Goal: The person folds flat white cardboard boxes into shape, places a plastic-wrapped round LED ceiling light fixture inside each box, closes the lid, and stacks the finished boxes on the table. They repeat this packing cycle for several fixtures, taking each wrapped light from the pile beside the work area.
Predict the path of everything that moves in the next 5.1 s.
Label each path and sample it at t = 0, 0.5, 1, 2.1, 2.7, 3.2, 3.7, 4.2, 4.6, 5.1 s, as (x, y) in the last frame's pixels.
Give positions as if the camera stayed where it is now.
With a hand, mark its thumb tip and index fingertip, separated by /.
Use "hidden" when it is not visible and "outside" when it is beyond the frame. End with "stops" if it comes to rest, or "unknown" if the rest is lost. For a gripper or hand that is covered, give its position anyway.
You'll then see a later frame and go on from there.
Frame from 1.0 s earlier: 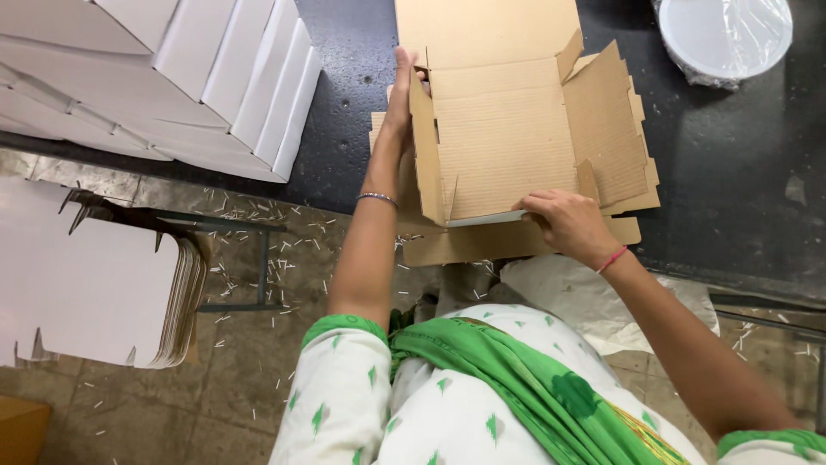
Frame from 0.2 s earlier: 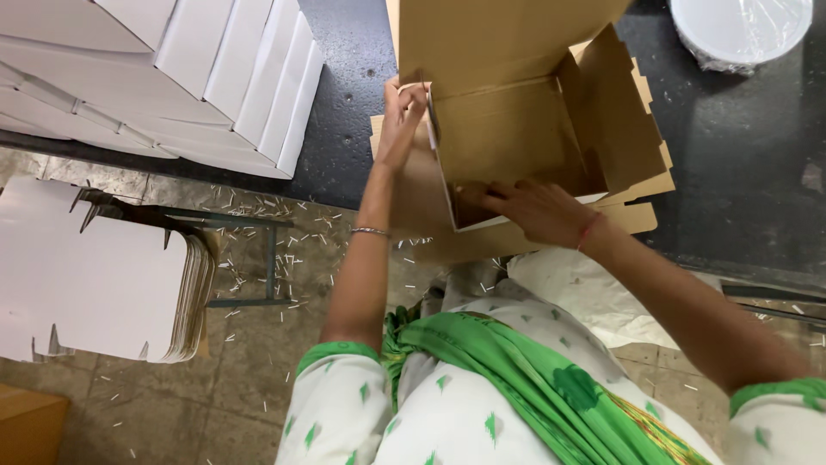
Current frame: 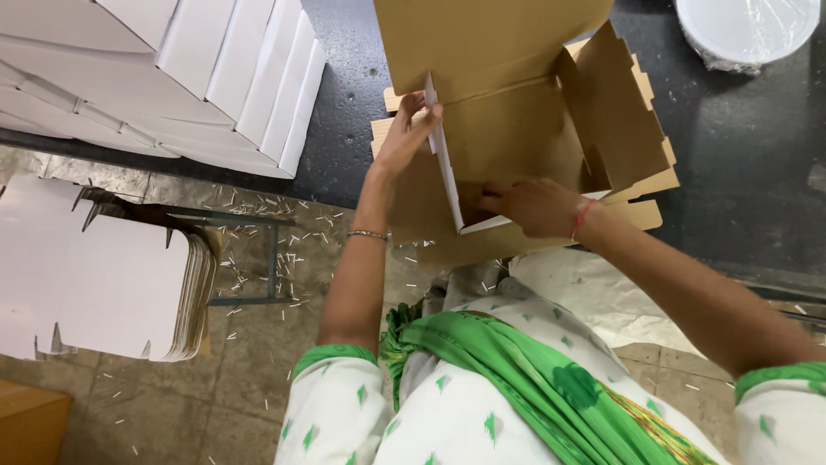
white and brown folding cardboard box: (510, 139) (507, 140) (511, 139) (508, 143) (517, 138) (544, 119) (542, 119) (503, 119) (496, 115) (492, 105)
left hand: (440, 106)/(435, 87) (435, 118)/(430, 91) (438, 126)/(429, 102) (465, 130)/(413, 103) (444, 137)/(401, 110) (515, 192)/(506, 162) (468, 159)/(473, 154) (456, 166)/(460, 165) (530, 214)/(507, 180) (500, 162)/(489, 147)
right hand: (524, 219)/(481, 205) (517, 221)/(474, 202) (512, 228)/(464, 183) (506, 103)/(493, 114) (476, 214)/(474, 191) (550, 202)/(552, 186) (531, 209)/(533, 191) (621, 144)/(605, 140) (600, 155)/(568, 134) (568, 127)/(545, 113)

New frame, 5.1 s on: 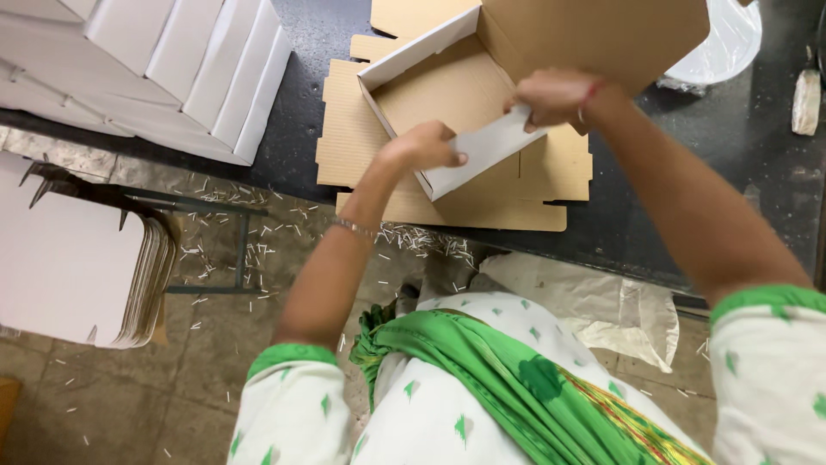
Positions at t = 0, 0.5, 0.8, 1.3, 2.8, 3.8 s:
white and brown folding cardboard box: (458, 103) (457, 105) (459, 104) (443, 115) (458, 113) (459, 128)
plastic-wrapped round LED light: (716, 43) (716, 43) (716, 43) (716, 22) (451, 138) hidden
left hand: (463, 161)/(454, 145) (485, 170)/(471, 170) (489, 164)/(468, 164) (473, 186)/(482, 174) outside (421, 222)/(406, 156)
right hand: (531, 131)/(510, 115) (503, 169)/(504, 146) (493, 165)/(507, 142) (649, 51)/(674, 26) outside (541, 198)/(527, 145)

